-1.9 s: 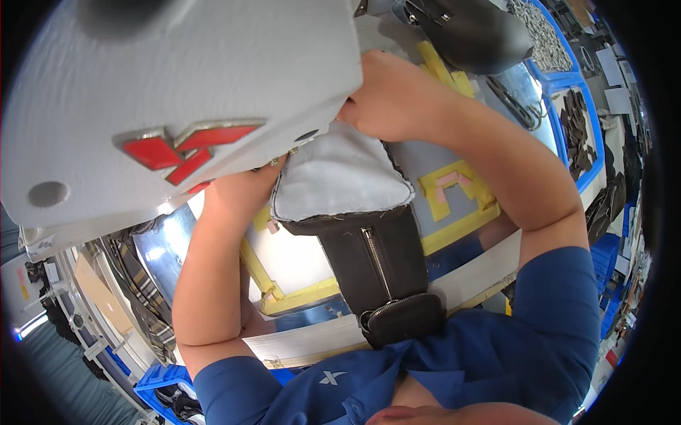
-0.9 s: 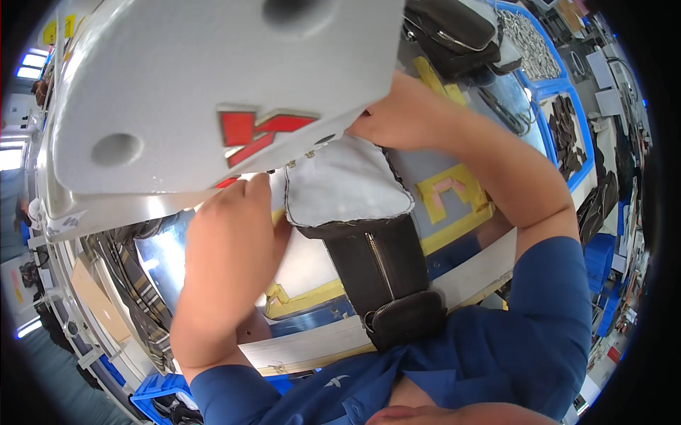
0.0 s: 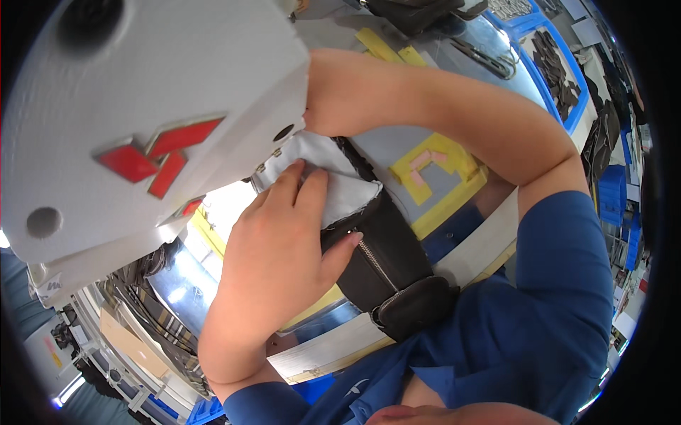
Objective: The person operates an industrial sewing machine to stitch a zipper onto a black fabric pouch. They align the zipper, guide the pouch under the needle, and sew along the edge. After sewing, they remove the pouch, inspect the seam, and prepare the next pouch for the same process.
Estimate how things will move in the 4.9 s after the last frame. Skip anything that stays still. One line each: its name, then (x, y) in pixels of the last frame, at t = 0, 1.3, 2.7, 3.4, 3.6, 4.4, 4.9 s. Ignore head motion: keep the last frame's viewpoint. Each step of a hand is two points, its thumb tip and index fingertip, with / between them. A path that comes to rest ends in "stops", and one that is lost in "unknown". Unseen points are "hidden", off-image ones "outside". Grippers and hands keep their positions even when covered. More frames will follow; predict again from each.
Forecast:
black zippered panel with two pouches: (362, 236) (365, 241) (393, 238) (547, 177) (584, 205) hidden hidden
left hand: (344, 239)/(318, 176) (347, 253)/(320, 191) (334, 219)/(323, 221) (415, 316)/(432, 304) (441, 316)/(454, 307) (327, 255)/(309, 241) (154, 312)/(152, 319)
right hand: (299, 115)/(306, 108) (306, 122)/(284, 110) (410, 117)/(365, 108) (612, 102)/(603, 86) unknown

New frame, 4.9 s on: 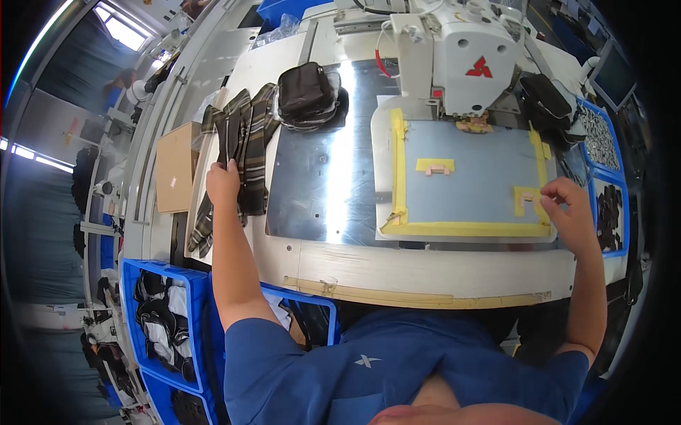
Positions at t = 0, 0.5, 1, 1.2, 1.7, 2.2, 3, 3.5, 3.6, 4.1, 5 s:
black zipper panel with plaid lining: (229, 149) (247, 172) (465, 201) (474, 185) (477, 187) (488, 193) (483, 202) (478, 193) (473, 195) (477, 193) (474, 202)
left hand: (233, 161)/(223, 165) (235, 149)/(232, 156) (443, 188)/(430, 162) (480, 167)/(477, 140) (479, 178)/(476, 138) (480, 190)/(483, 171) (477, 196)/(474, 183) (457, 222)/(479, 220) (455, 225)/(476, 228) (455, 205)/(466, 214) (467, 227)/(467, 242)
right hand: (547, 201)/(547, 196) (486, 212)/(487, 202) (477, 208)/(461, 185) (486, 180)/(478, 157) (498, 165)/(484, 136) (506, 183)/(490, 149) (492, 201)/(484, 175) (489, 205)/(482, 165) (486, 211)/(479, 170) (495, 193)/(490, 142) (497, 213)/(497, 202)

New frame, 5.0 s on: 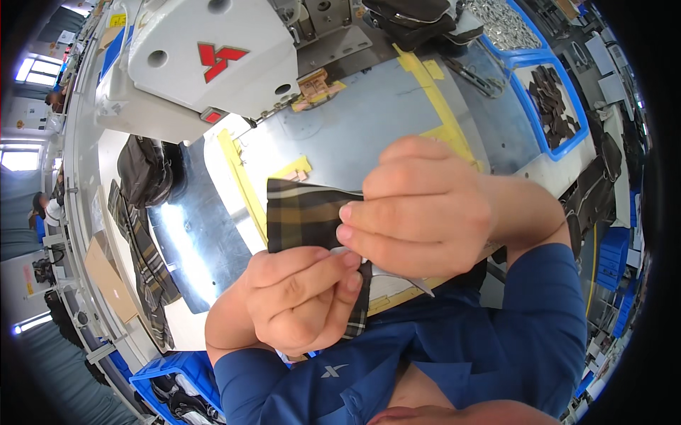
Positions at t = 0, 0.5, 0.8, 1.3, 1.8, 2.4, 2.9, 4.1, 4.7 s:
black zipper panel with plaid lining: (325, 236) (335, 253) (328, 262) (328, 253) (339, 253) (350, 240) (340, 270) (367, 192) (368, 187)
left hand: (335, 263)/(339, 289) (325, 259)/(311, 262) (296, 289)/(279, 272) (313, 272)/(313, 258) (334, 275)/(322, 277) (352, 307)/(344, 264) (332, 254)/(331, 243) (361, 184)/(326, 121) (356, 190)/(333, 121)
right hand: (364, 235)/(351, 230) (369, 241)/(359, 226) (369, 257)/(363, 254) (366, 269)/(365, 266) (369, 276)/(369, 271) (373, 261)/(369, 253) (364, 251)/(353, 242) (340, 105)/(354, 97) (347, 153)/(337, 123)

